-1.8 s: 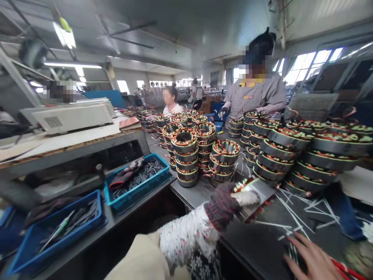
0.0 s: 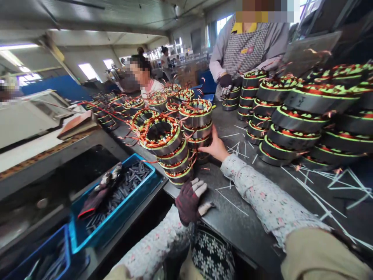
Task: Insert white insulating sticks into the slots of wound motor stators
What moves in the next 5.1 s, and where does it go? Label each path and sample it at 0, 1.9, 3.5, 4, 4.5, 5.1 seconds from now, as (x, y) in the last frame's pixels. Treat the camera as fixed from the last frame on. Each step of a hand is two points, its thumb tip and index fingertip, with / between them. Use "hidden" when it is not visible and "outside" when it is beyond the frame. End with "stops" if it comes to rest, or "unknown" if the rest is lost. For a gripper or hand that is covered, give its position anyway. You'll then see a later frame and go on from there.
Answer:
tall stack of wound stators: (284, 142) (258, 170) (323, 205) stops
copper-wound motor stator: (318, 99) (287, 126) hidden (286, 247) (283, 250) (291, 253)
copper-wound motor stator: (298, 121) (268, 151) outside stops
left hand: (210, 204)/(206, 185) (288, 247)/(285, 220) unknown
right hand: (197, 148)/(211, 123) (267, 177)/(266, 176) unknown

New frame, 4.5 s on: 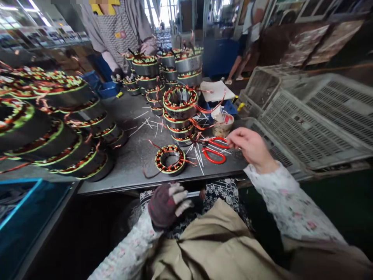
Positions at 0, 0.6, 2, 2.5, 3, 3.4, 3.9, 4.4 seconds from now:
thin white plastic stick: hidden hidden hidden hidden (205, 170) (195, 174) (186, 166) (188, 168)
left hand: (183, 193)/(183, 186) (185, 167)/(182, 166) (189, 169)/(183, 156) (188, 170)/(182, 155) (188, 169)/(181, 152) (187, 168)/(180, 152) (187, 169)/(175, 150) (187, 169)/(176, 150)
right hand: (228, 135)/(225, 136) (224, 124)/(224, 123) unknown

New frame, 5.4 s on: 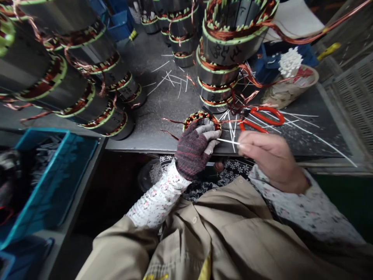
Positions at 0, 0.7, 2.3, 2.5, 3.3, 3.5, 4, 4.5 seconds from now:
copper-wound motor stator: (202, 130) (211, 131) (209, 131) (209, 131) (209, 131) (208, 131) (214, 133) (219, 132)
thin white plastic stick: (227, 142) (217, 117) (234, 101) (234, 102) (236, 101) (236, 101) (238, 101) (240, 102)
thin white plastic stick: hidden hidden (232, 151) (222, 142) (226, 146) (232, 144) (246, 99) (243, 112)
left hand: (215, 140)/(218, 133) (210, 148)/(219, 133) (220, 146)/(219, 123) (218, 142)/(218, 119) (219, 141)/(224, 137) (219, 142)/(217, 139) (226, 151)/(230, 141) (213, 146)/(214, 144)
right hand: (229, 141)/(237, 157) (212, 142)/(216, 141) (246, 169)/(242, 175) (231, 149)/(229, 156) (229, 145)/(238, 161) (242, 152)/(241, 167) (229, 112)/(227, 123) (254, 129)/(250, 131)

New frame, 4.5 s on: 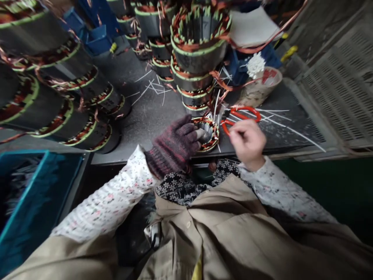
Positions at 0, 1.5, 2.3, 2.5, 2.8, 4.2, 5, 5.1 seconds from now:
red-handled scissors: (238, 117) (238, 117) (238, 117) (238, 117) (238, 117) (238, 125) (242, 151) (236, 151)
thin white plastic stick: hidden (220, 161) (212, 154) (212, 150) (210, 152) (219, 131) hidden hidden
left hand: (198, 148)/(200, 146) (210, 152)/(210, 128) (206, 149)/(212, 144) (207, 152)/(213, 145) (209, 151)/(215, 147) (209, 157)/(202, 146) stops
right hand: (233, 128)/(230, 130) (237, 178)/(235, 186) (216, 156)/(214, 163) (213, 151)/(215, 159) (212, 155)/(218, 166) (244, 128)/(235, 112) (237, 144)/(230, 138) (232, 150)/(225, 141)

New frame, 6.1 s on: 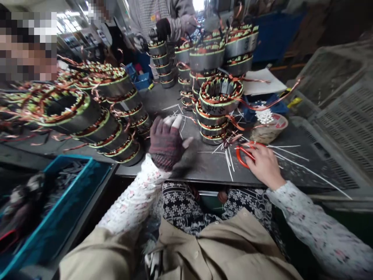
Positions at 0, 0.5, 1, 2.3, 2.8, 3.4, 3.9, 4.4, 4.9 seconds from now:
copper-wound motor stator: (178, 152) (168, 142) stops
copper-wound motor stator: (220, 95) (222, 86) (207, 161) stops
thin white plastic stick: hidden hidden (253, 144) (228, 183) (224, 175) (225, 171) (222, 173) (228, 180) (230, 171)
left hand: (193, 137)/(183, 116) (228, 102)/(224, 96) (219, 180)/(212, 169) (221, 175)/(218, 166) (221, 174)/(215, 153) (219, 171)/(222, 167) (218, 173)/(222, 167) (220, 172)/(222, 166) (220, 173)/(215, 172)
right hand: (246, 156)/(244, 151) (247, 156)/(245, 152) (260, 147)/(257, 146) (245, 211)/(244, 215) (231, 180)/(229, 185) (226, 171)/(227, 178) (220, 171)/(227, 180) (245, 174)/(246, 187) (239, 175)/(238, 186)

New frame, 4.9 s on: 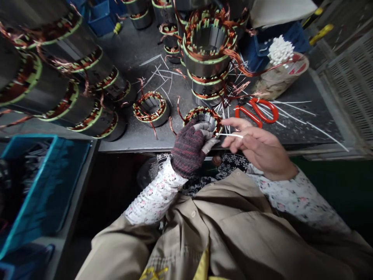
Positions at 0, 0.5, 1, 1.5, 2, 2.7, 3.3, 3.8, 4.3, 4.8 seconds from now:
copper-wound motor stator: (202, 126) (210, 128) (210, 127) (208, 129) (205, 127) (204, 127) (204, 128) (203, 127) (209, 125) (211, 126)
thin white plastic stick: (230, 135) (240, 98) (248, 107) (236, 102) (225, 97) (229, 94) (228, 94) (225, 96) (226, 93) (232, 90)
thin white plastic stick: hidden hidden hidden hidden (301, 66) (230, 146) (220, 139) (223, 141) (243, 130) (206, 110)
left hand: (216, 139)/(211, 139) (224, 146)/(225, 135) unknown
right hand: (241, 139)/(238, 151) (235, 116)/(226, 127) (215, 143)/(217, 143) (279, 74)/(276, 73) (284, 104)/(273, 101) (247, 155)/(245, 165) (223, 139)/(223, 149) (226, 141)/(233, 154) (253, 116)/(248, 133) (220, 143)/(213, 140)

